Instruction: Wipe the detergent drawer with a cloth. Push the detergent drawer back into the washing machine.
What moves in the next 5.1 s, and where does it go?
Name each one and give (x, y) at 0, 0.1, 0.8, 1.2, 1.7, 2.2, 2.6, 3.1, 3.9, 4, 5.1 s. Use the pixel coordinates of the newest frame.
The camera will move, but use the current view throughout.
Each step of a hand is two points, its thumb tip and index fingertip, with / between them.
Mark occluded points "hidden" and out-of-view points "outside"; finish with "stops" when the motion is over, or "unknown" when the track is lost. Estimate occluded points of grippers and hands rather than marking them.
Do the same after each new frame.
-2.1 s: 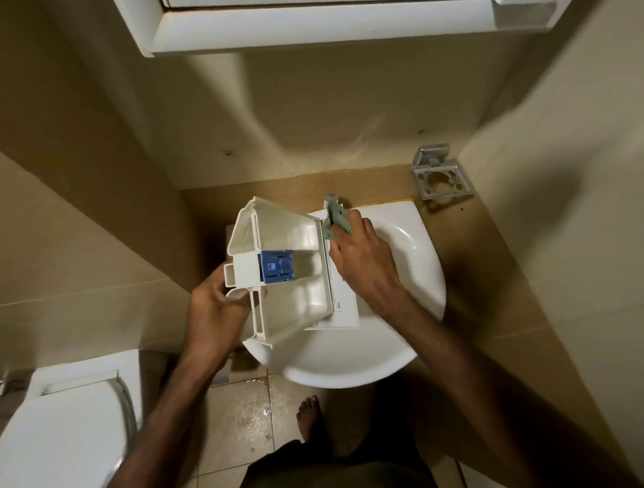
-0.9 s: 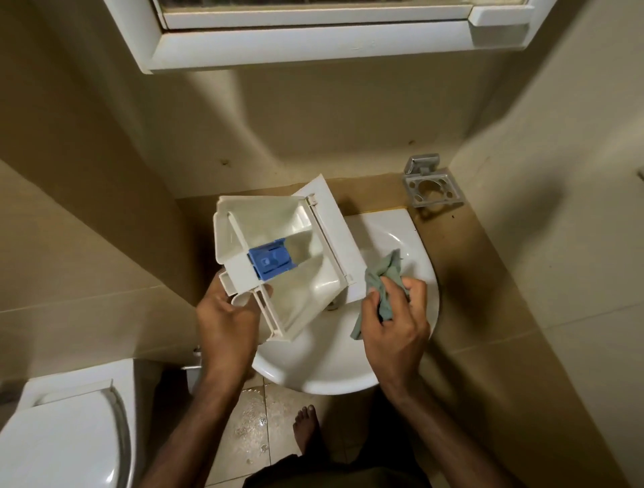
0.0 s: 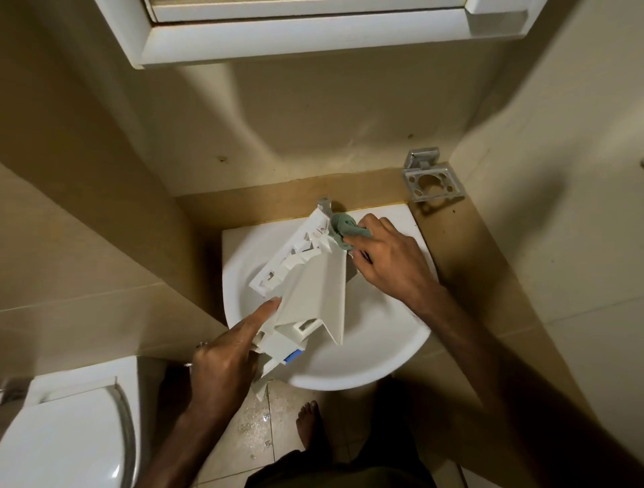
white detergent drawer with blue insert: (304, 290) (306, 289) (315, 285) (300, 276) (277, 279) (283, 273) (284, 284) (283, 350) outside outside hidden
green cloth: (346, 228) (358, 234) (356, 251) (427, 221) (419, 160) (420, 165) (433, 170) (433, 170) hidden hidden hidden
left hand: (240, 363)/(269, 304) (249, 360)/(270, 306) (268, 307)/(292, 290) (239, 321)/(252, 280) (243, 318)/(241, 301) (276, 312)/(264, 301) (266, 328)/(255, 313) (255, 402)/(246, 379) outside outside unknown
right hand: (359, 250)/(351, 239) (372, 252)/(370, 243) (358, 266)/(355, 248) (425, 221)/(437, 202) (425, 166)/(427, 154) (423, 184)/(422, 148) (361, 234)/(351, 236) (329, 308)/(318, 328) outside outside unknown

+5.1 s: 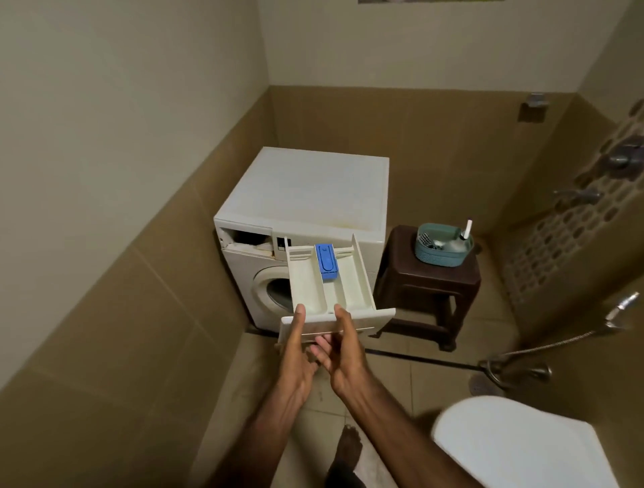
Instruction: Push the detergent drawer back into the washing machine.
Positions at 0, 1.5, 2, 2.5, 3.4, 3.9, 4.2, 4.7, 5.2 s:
white detergent drawer with blue insert: (332, 289) (244, 226) (225, 234) (215, 260) (229, 265) (233, 262) (234, 259) (235, 252) (245, 238)
left hand: (307, 306)/(312, 317) (185, 217)/(202, 243) (198, 234)/(205, 252) (197, 270)/(201, 279) (214, 272)/(214, 278) (218, 271)/(218, 278) (221, 267)/(221, 274) (224, 248)/(222, 256) (237, 228)/(239, 236)
right hand: (330, 308)/(326, 317) (269, 210)/(264, 221) (251, 223)/(248, 234) (267, 204)/(264, 219) (287, 202)/(295, 209) (286, 202)/(295, 209) (285, 202)/(294, 208) (284, 203)/(295, 208) (289, 201)/(296, 210)

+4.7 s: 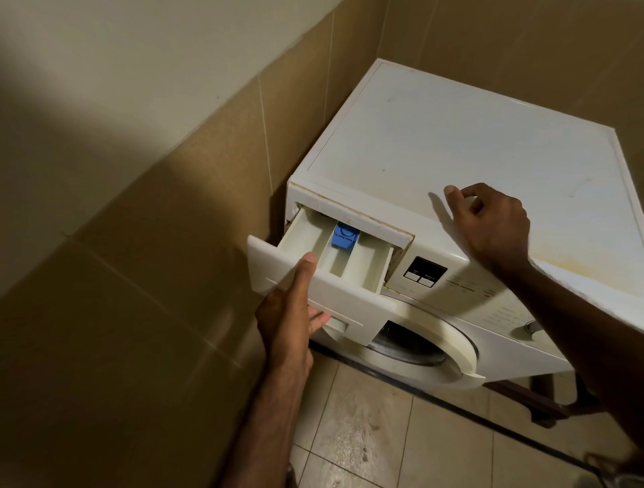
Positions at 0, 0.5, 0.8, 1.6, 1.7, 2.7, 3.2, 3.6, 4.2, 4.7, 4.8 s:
white detergent drawer with blue insert: (327, 272) (344, 240) (348, 238) (346, 240) (344, 240) (327, 267) (348, 241) (347, 239) (333, 255) (323, 280) (322, 278)
left hand: (312, 265)/(293, 270) (336, 215)/(329, 228) (341, 213)/(336, 221) (343, 222)/(340, 219) (337, 233)/(330, 228) (314, 278)/(308, 265) (345, 223)/(343, 221) (319, 223)/(331, 229) (324, 254)/(316, 247) (302, 296)/(298, 285) (301, 298)/(298, 284)

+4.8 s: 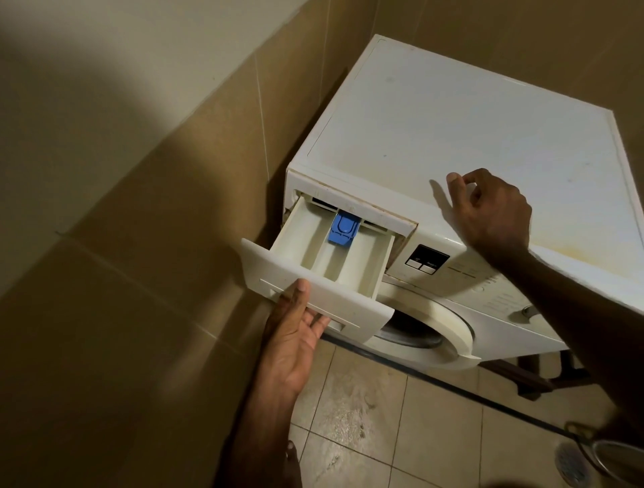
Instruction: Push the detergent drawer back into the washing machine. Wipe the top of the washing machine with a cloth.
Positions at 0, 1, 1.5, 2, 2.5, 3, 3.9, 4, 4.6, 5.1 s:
white detergent drawer with blue insert: (324, 268) (346, 231) (363, 212) stops
black and white checkered cloth: hidden hidden hidden (605, 276) (605, 276) (605, 276) (627, 273) outside outside outside
left hand: (305, 289)/(299, 274) (344, 213)/(342, 217) (386, 194)/(374, 188) (554, 225)/(534, 202) outside outside outside/(636, 273) outside outside outside
right hand: (460, 173)/(463, 186) (466, 171)/(466, 188) (467, 179)/(473, 189) outside outside outside outside outside outside outside

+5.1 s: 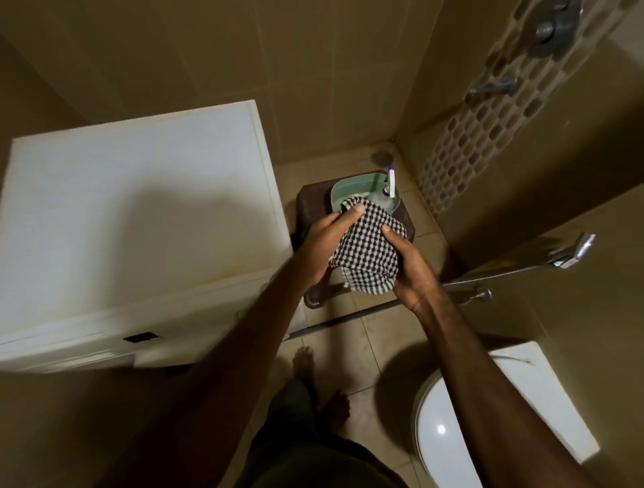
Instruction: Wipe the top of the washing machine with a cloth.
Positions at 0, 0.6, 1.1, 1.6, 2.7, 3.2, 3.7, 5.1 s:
black and white checkered cloth: (368, 247) (346, 284) (314, 278) (292, 246) (251, 258) (269, 251) (267, 242) (147, 307)
left hand: (360, 207)/(361, 217) (337, 262)/(335, 259) (297, 274)/(308, 284) (154, 244)/(161, 228) (147, 246)/(153, 223) (146, 247)/(151, 222) (146, 245)/(151, 221) (86, 265)/(89, 248)
right hand: (380, 231)/(369, 229) (348, 269)/(340, 260) (311, 280)/(304, 279) (286, 257)/(302, 230) (242, 271)/(249, 260) (248, 263)/(259, 255) (258, 254)/(269, 245) (165, 341)/(133, 310)

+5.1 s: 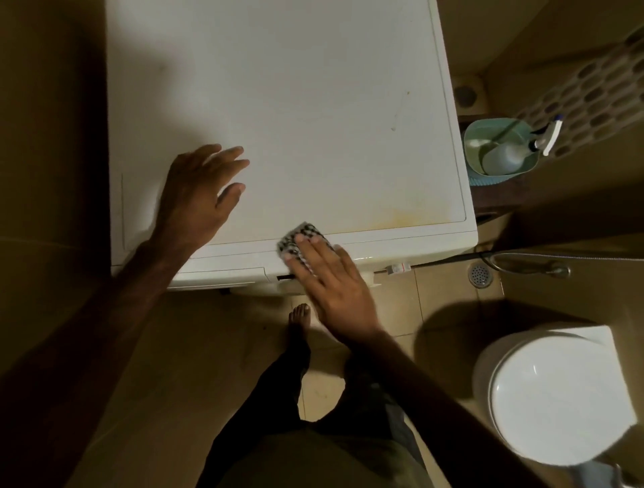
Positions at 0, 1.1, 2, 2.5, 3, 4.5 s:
black and white checkered cloth: (300, 244) (238, 242) (107, 226) (323, 160) (376, 206) (263, 274)
left hand: (238, 182)/(239, 160) (118, 210)/(107, 187) (51, 215)/(80, 203) (148, 184)/(154, 170) (187, 186)/(195, 172) (116, 341)/(146, 327)
right hand: (321, 285)/(299, 248) (250, 268)/(230, 241) (123, 248)/(100, 230) (324, 181)/(333, 152) (362, 230)/(369, 198) (264, 280)/(257, 278)

